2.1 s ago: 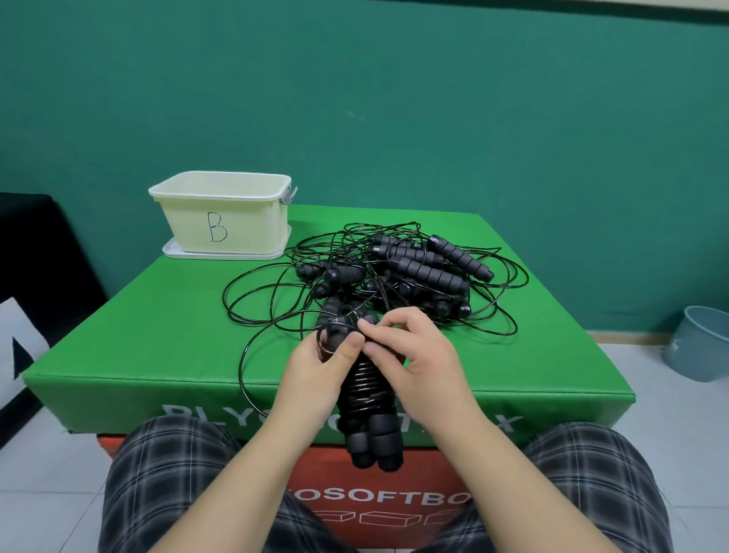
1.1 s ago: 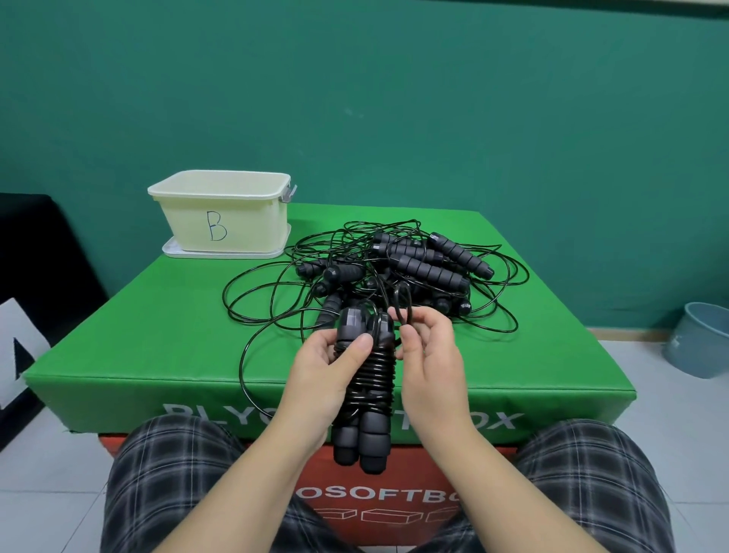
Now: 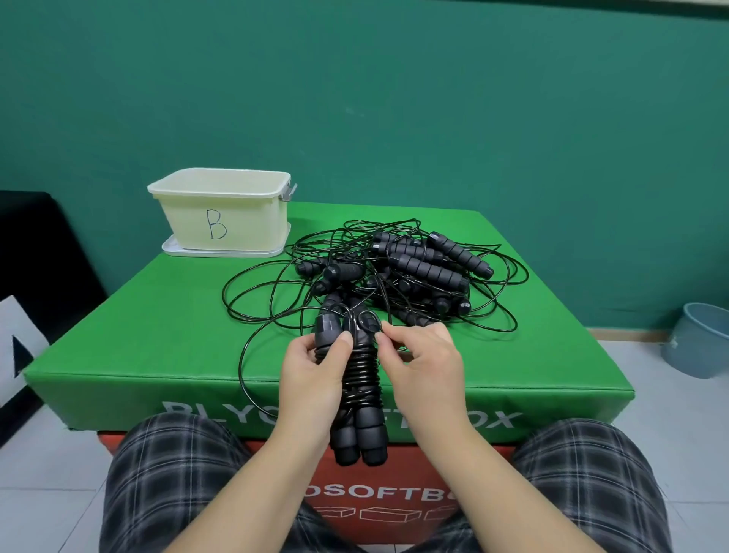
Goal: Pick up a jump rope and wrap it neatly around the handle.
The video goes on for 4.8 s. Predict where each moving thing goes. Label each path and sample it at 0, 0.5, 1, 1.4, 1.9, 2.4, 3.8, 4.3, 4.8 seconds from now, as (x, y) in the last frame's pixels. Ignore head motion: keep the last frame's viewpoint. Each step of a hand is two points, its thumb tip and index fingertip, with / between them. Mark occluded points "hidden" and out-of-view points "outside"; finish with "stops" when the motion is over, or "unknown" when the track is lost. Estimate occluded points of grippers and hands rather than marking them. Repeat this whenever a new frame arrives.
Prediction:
black jump rope with foam handles: (355, 385) (349, 393) (353, 397) (355, 395) (355, 398) (356, 377) (372, 358) (395, 341) (388, 349)
left hand: (347, 329)/(336, 331) (338, 328)/(341, 322) (333, 329)/(342, 328) (347, 331)/(349, 323) (343, 323)/(357, 322) (330, 308)/(351, 310) (345, 306)/(344, 305) (380, 311)/(352, 340) (377, 317)/(347, 337)
right hand: (380, 335)/(380, 323) (369, 337)/(366, 341) (371, 333)/(358, 328) (374, 337)/(372, 325) (366, 328)/(353, 319) (380, 335)/(369, 322) (368, 338)/(361, 306) (392, 314)/(392, 291) (388, 325)/(384, 297)

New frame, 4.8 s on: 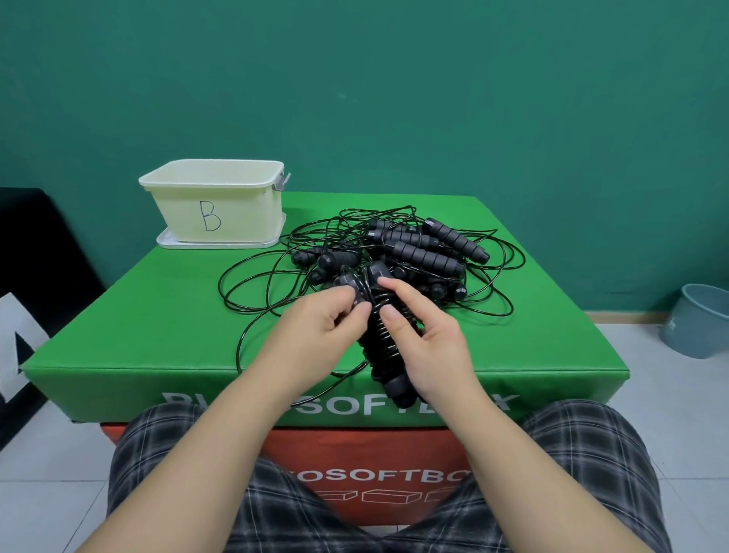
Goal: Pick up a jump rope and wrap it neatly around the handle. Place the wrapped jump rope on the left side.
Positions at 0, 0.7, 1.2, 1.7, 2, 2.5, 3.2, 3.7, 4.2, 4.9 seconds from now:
black jump rope with foam handles: (380, 334) (371, 321) (363, 320) (354, 321) (337, 314) (279, 314) (195, 264) (200, 252) stops
left hand: (369, 303)/(339, 324) (352, 296)/(329, 336) (362, 310)/(344, 356) (349, 316)/(324, 358) (305, 299)/(290, 343) (262, 300)/(270, 307) (181, 247)/(180, 260) (235, 262)/(203, 267) (312, 268)/(302, 260) (326, 240)/(310, 233)
right hand: (381, 311)/(375, 282) (346, 343)/(386, 266) (345, 342)/(375, 313) (333, 342)/(358, 319) (313, 337)/(351, 309) (285, 292)/(293, 288) (317, 263)/(317, 263) (322, 276)/(321, 269) (390, 262)/(392, 249) (412, 256)/(420, 241)

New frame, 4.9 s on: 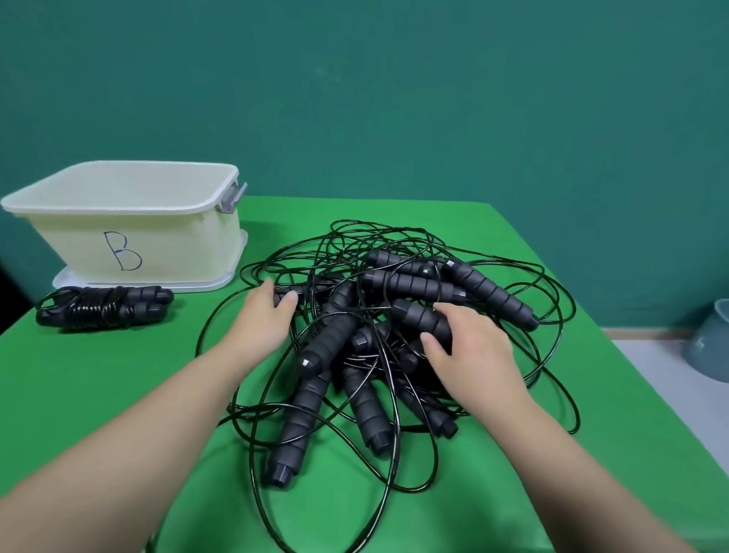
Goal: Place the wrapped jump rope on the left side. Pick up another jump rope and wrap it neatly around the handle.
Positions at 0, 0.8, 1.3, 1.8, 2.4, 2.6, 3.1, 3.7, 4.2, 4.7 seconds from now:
black jump rope with foam handles: (458, 312) (435, 317) (429, 324) (442, 334) (475, 339) (475, 382) (487, 458) (452, 423) (481, 402) (595, 358)
left hand: (293, 294)/(272, 278) (370, 297)/(374, 292) (349, 313)/(345, 314) (397, 362)/(385, 340) (439, 391)/(445, 323) (449, 454)/(416, 385) outside/(404, 470) (434, 519)/(386, 378) (238, 251)/(218, 263) outside
right hand: (424, 329)/(434, 300) (462, 307)/(478, 276) (488, 309)/(513, 297) (481, 310)/(502, 284) (473, 351)/(528, 311) (478, 525)/(492, 347) outside/(499, 396) (494, 489)/(503, 405) (520, 482)/(533, 401) (607, 389)/(662, 357)

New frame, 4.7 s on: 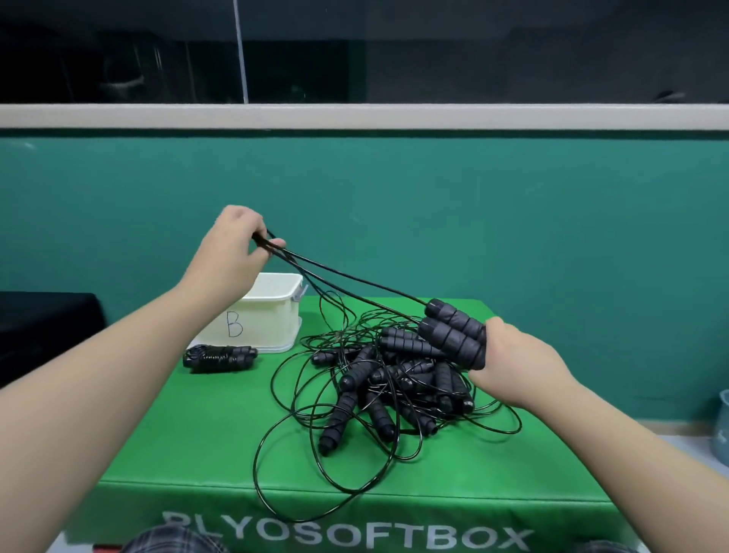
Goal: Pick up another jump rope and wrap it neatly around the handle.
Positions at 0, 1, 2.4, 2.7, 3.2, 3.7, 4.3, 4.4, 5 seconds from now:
black jump rope with foam handles: (454, 335) (437, 316) (386, 411) (411, 386) (401, 369) (415, 377) (388, 431) (379, 445) (369, 423)
left hand: (278, 240)/(262, 243) (350, 312)/(306, 256) (337, 432)/(313, 424) (315, 396)/(324, 383) (373, 457)/(387, 394) (330, 432)/(351, 408) (269, 361)/(265, 376) (272, 353)/(269, 371) (347, 400)/(362, 407)
right hand: (472, 356)/(488, 340) (444, 348)/(467, 333) (426, 433)/(419, 397) (409, 437)/(419, 418) (376, 401)/(395, 410) (408, 419)/(417, 421) (411, 460)/(412, 415) (409, 466)/(405, 418) (390, 439)/(392, 385)

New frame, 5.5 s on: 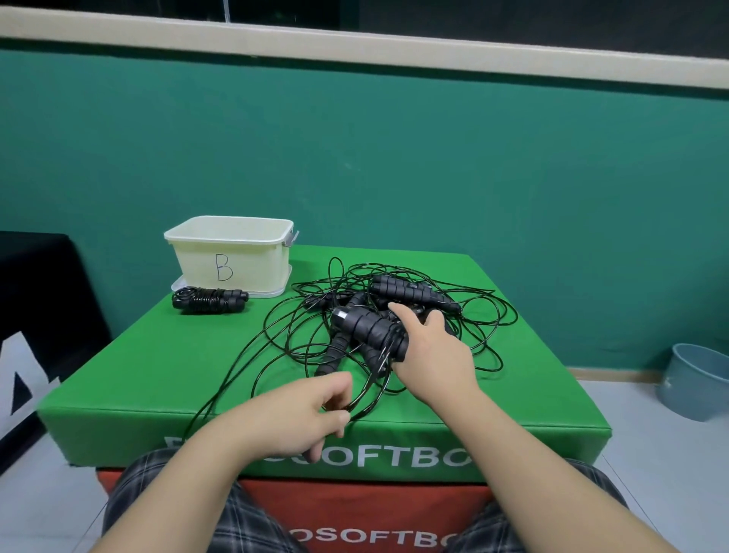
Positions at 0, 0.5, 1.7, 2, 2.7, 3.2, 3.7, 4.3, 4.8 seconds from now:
black jump rope with foam handles: (374, 332) (358, 334) (371, 312) (355, 317) (362, 328) (362, 356) (382, 340) (390, 339) (413, 320)
left hand: (350, 411)/(340, 413) (378, 342)/(381, 370) (361, 375)/(357, 398) (349, 358)/(351, 364) (344, 363)/(346, 344) (276, 305)/(292, 329) (329, 334)/(310, 309) (341, 326)/(347, 292) (333, 331)/(332, 356)
right hand: (392, 353)/(395, 297) (385, 368)/(395, 336) (367, 345)/(384, 340) (369, 371)/(371, 359) (376, 373)/(375, 353) (383, 388)/(389, 329) (394, 382)/(402, 378) (409, 384)/(419, 376) (417, 365)/(427, 362)

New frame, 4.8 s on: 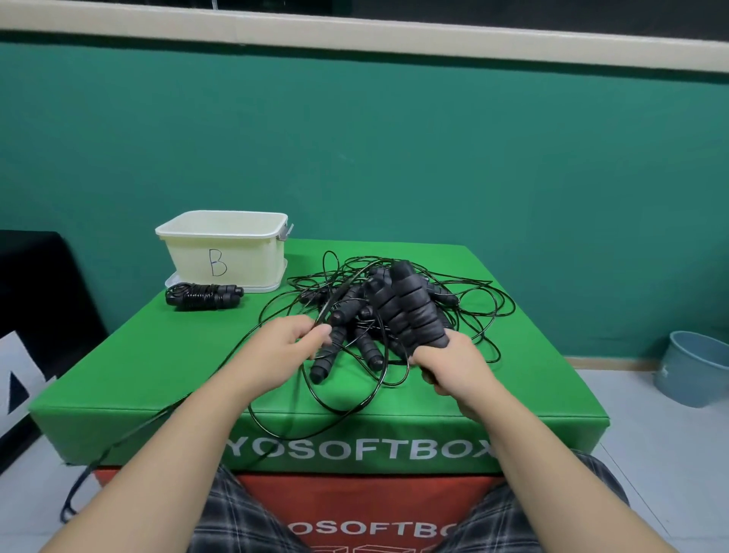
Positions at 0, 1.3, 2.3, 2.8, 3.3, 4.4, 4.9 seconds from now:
black jump rope with foam handles: (409, 312) (369, 317) (384, 317) (382, 320) (403, 307) (349, 410) (358, 349)
left hand: (327, 324)/(327, 351) (383, 313)/(363, 298) (348, 303)/(348, 292) (367, 285)/(361, 291) (385, 364)/(393, 327) (333, 302)/(299, 314) (404, 384)/(380, 396)
right hand: (413, 358)/(423, 354) (359, 376)/(354, 371) (369, 361)/(372, 362) (367, 360)/(381, 360) (373, 329)/(385, 345) (386, 418)/(374, 365) (378, 372)/(396, 352)

